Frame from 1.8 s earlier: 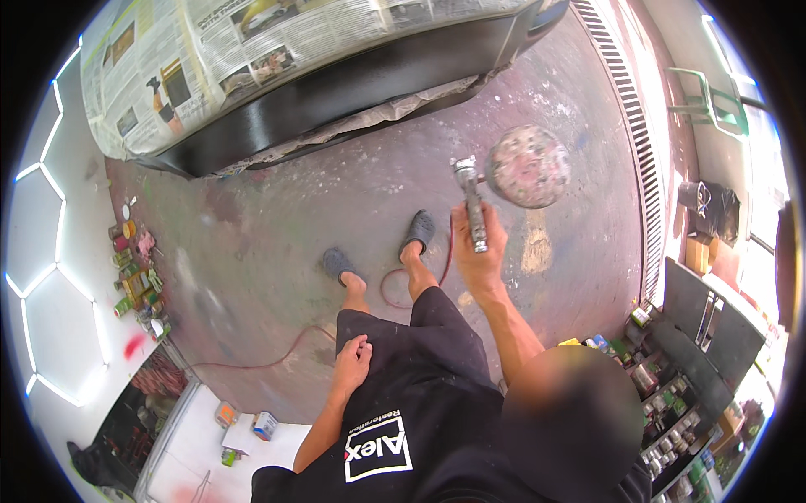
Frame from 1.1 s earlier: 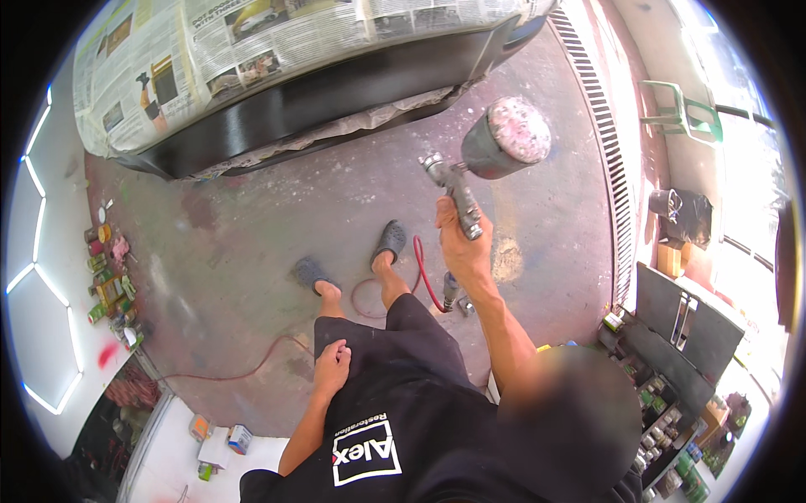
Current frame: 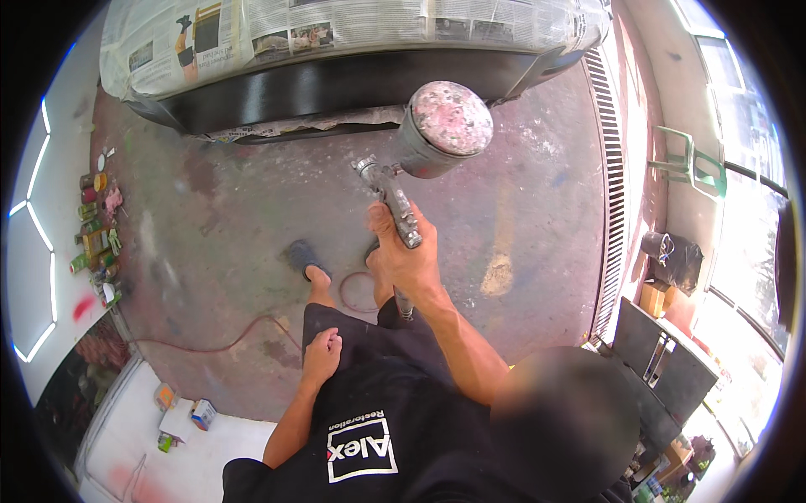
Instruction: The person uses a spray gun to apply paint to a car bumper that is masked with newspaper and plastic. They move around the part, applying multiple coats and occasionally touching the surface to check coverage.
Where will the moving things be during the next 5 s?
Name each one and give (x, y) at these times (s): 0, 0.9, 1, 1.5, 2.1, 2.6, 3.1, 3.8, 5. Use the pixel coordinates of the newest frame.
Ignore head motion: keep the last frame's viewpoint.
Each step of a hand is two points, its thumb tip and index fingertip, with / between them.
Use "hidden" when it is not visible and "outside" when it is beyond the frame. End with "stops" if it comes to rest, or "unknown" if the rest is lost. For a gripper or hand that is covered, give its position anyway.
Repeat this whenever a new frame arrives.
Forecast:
metal spray gun with paint cup: (392, 195) (523, 186) (483, 184) (450, 178) (567, 168) (370, 154) (151, 144) (125, 169) (163, 210)
round paint-speckled cup lid: (451, 118) (598, 150) (560, 136) (520, 101) (642, 126) (422, 50) (121, 88) (91, 125) (181, 187)
red air hose: (344, 303) (358, 302) (353, 302) (334, 308) (307, 293) (249, 307) (198, 330) (160, 353) (200, 309)
left hand: (337, 338)/(334, 329) (338, 333)/(336, 325) (337, 334)/(335, 327) (331, 334)/(329, 327) (311, 338)/(310, 332) (298, 345)/(297, 338) (269, 364)/(272, 359) (262, 367)/(268, 363) (164, 361)/(168, 359)
right hand: (372, 207)/(377, 210) (501, 184)/(487, 203) (459, 186)/(453, 199) (427, 187)/(423, 200) (546, 156)/(531, 171) (338, 154)/(350, 176) (136, 157)/(167, 160) (116, 177)/(139, 178) (151, 214)/(163, 210)

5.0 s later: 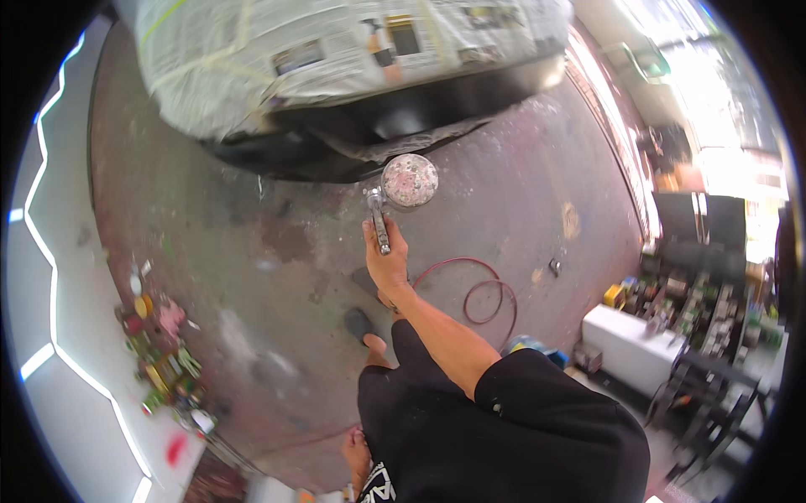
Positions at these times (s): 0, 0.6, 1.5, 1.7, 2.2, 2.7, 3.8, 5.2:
metal spray gun with paint cup: (379, 216) (451, 224) (570, 183) (586, 161) (608, 131) (633, 95) (626, 66) (614, 63)
round paint-speckled cup lid: (409, 180) (483, 181) (577, 158) (596, 137) (613, 105) (639, 70) (629, 42) (617, 29)
red air hose: (485, 284) (554, 284) (604, 249) (612, 243) (616, 174) (650, 161) (657, 145) (639, 213)
left hand: (358, 431)/(359, 427) (333, 372)/(329, 366) (503, 314)/(491, 312) (497, 307)/(485, 306) (540, 262)/(529, 264) (556, 256)/(546, 258) (609, 238)/(600, 242) (600, 265)/(594, 267)
right hand: (365, 225)/(370, 221) (448, 225)/(435, 232) (576, 186)/(561, 186) (590, 164)/(577, 162) (611, 134)/(604, 139) (634, 94)/(626, 100) (628, 65)/(620, 73) (614, 65)/(606, 76)

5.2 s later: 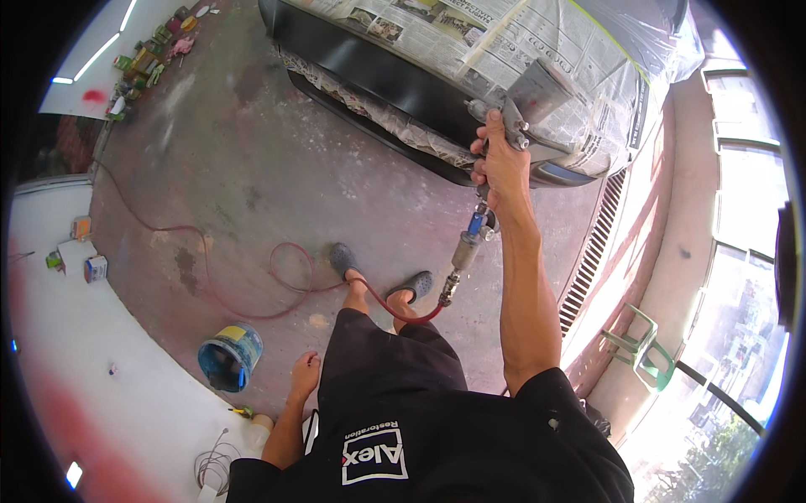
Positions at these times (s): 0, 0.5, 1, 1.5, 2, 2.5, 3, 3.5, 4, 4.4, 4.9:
metal spray gun with paint cup: (511, 123) (506, 125) (506, 210) (554, 283) (595, 305) (557, 271) (466, 251) (433, 245) (408, 210) (349, 174) (358, 150)
round paint-speckled cup lid: (560, 78) (559, 82) (572, 192) (598, 299) (631, 318) (611, 258) (529, 222) (498, 223) (480, 183) (441, 151) (445, 138)
red air hose: (296, 288) (263, 275) (287, 295) (345, 330) (384, 364) (322, 367) (264, 351) (243, 343) (234, 331) (226, 294) (224, 249)
left hand: (314, 355)/(313, 352) (288, 335)/(289, 332) (275, 323)/(279, 321) (302, 325)/(304, 321) (438, 350)/(434, 338) (374, 383)/(370, 377) (416, 306)/(425, 300) (383, 294)/(398, 286) (354, 267)/(359, 242) (353, 214)/(337, 166) (355, 163)/(349, 151)
right hand: (494, 108)/(482, 133) (485, 110)/(477, 135) (491, 200)/(481, 211) (552, 276)/(534, 271) (595, 302)/(581, 296) (549, 267)/(530, 268) (440, 255)/(434, 254) (405, 246)/(398, 245) (378, 206)/(375, 205) (322, 221)/(359, 185) (415, 280)/(429, 282)

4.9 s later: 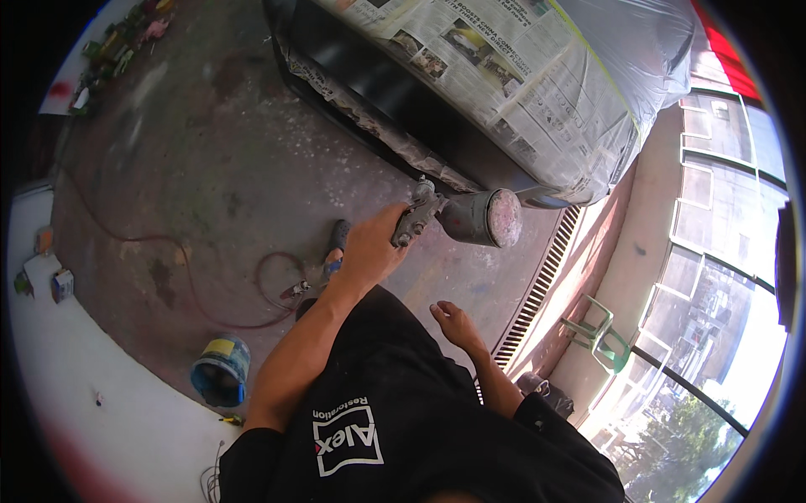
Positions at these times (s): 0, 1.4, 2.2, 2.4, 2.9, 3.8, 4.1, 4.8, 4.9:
metal spray gun with paint cup: (421, 211) (376, 137) (189, 32) (197, 40) (197, 55) (184, 105) (246, 150) (189, 98) (196, 91)
round paint-speckled cup lid: (505, 218) (465, 138) outside outside (220, 2) (187, 55) (286, 126) (207, 62) (221, 58)
red air hose: (280, 308) (214, 251) (200, 180) (195, 186) (209, 201) (208, 218) (196, 262) (178, 225) (177, 227)
left hand: (420, 226)/(409, 210) (383, 148)/(367, 154) (202, 22)/(208, 41) (213, 34)/(217, 56) (214, 48)/(217, 70) (202, 93)/(210, 108) (261, 149)/(259, 166) (199, 87)/(211, 100) (203, 85)/(212, 99)
right hand: (434, 306)/(440, 303) (436, 292)/(436, 298) (397, 276)/(397, 286) (396, 270)/(395, 280) (394, 277)/(394, 286) (403, 283)/(403, 290) (410, 272)/(411, 281) (419, 259)/(422, 272) (418, 257)/(422, 270)

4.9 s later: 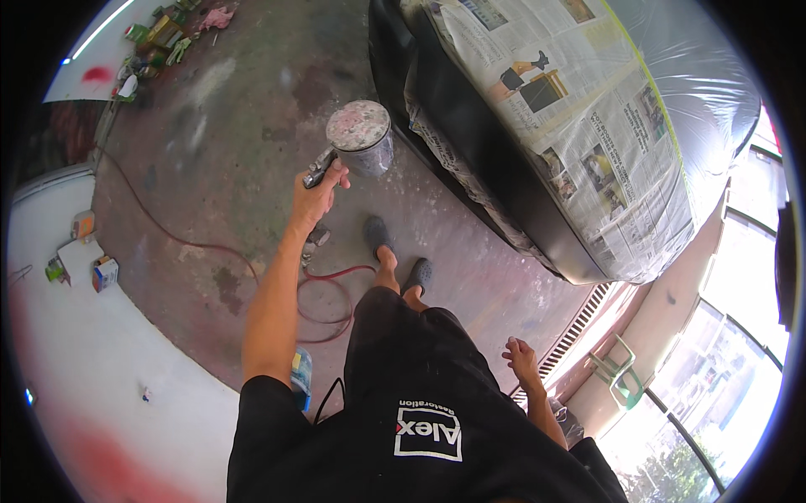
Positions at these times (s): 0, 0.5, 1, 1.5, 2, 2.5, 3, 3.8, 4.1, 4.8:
metal spray gun with paint cup: (326, 161) (292, 66) (332, 194) (486, 309) (528, 330) (562, 348) (579, 351) (583, 325) (587, 339) (538, 346)
round paint-speckled cup lid: (356, 126) (318, 13) (369, 169) (518, 339) (555, 339) (589, 358) (611, 356) (627, 317) (625, 341) (585, 335)
red air hose: (324, 322) (312, 314) (336, 317) (375, 349) (437, 390) (461, 412) (472, 423) (459, 418) (453, 413) (432, 413)
left hand: (340, 161)/(345, 173) (312, 59)/(321, 74) (348, 194)/(341, 194) (480, 319)/(481, 305) (525, 338)/(524, 330) (560, 356)/(557, 347) (581, 360)/(573, 350) (585, 333)/(573, 326) (585, 349)/(578, 340) (538, 354)/(533, 343)
right hand: (512, 337)/(508, 341) (509, 346)/(506, 349) (501, 348)/(498, 350) (518, 371)/(513, 372) (535, 411)/(527, 412) (530, 407)/(521, 407) (537, 400)/(529, 400) (545, 397)/(537, 396) (548, 396)/(540, 395) (551, 381)/(545, 379)

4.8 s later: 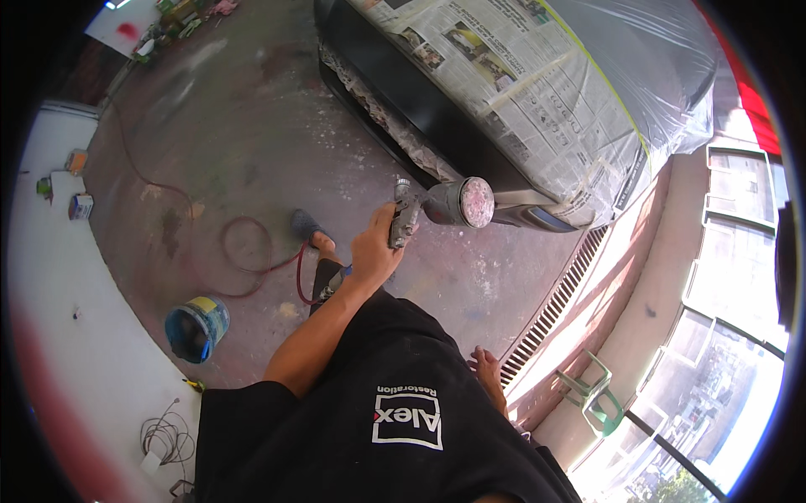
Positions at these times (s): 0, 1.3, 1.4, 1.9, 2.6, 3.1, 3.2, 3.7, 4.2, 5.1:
metal spray gun with paint cup: (407, 211) (128, 125) (126, 123) (119, 67) (100, 64) (78, 82) (76, 90) (69, 96) hidden hidden
round paint-speckled cup lid: (477, 202) (157, 71) (154, 71) hidden hidden hidden hidden (78, 82) hidden hidden
red air hose: (253, 270) (103, 205) (100, 200) (80, 136) (61, 129) (62, 110) (63, 112) hidden hidden hidden
left hand: (410, 228)/(397, 204) (137, 136)/(118, 135) (135, 130)/(116, 129) (127, 69)/(112, 68) (101, 69)/(96, 66) (79, 86)/(75, 84) (78, 91)/(74, 90) (71, 89)/(71, 95) unknown
right hand: (478, 345)/(473, 349) (107, 91)/(126, 45) (104, 92)/(119, 46) unknown

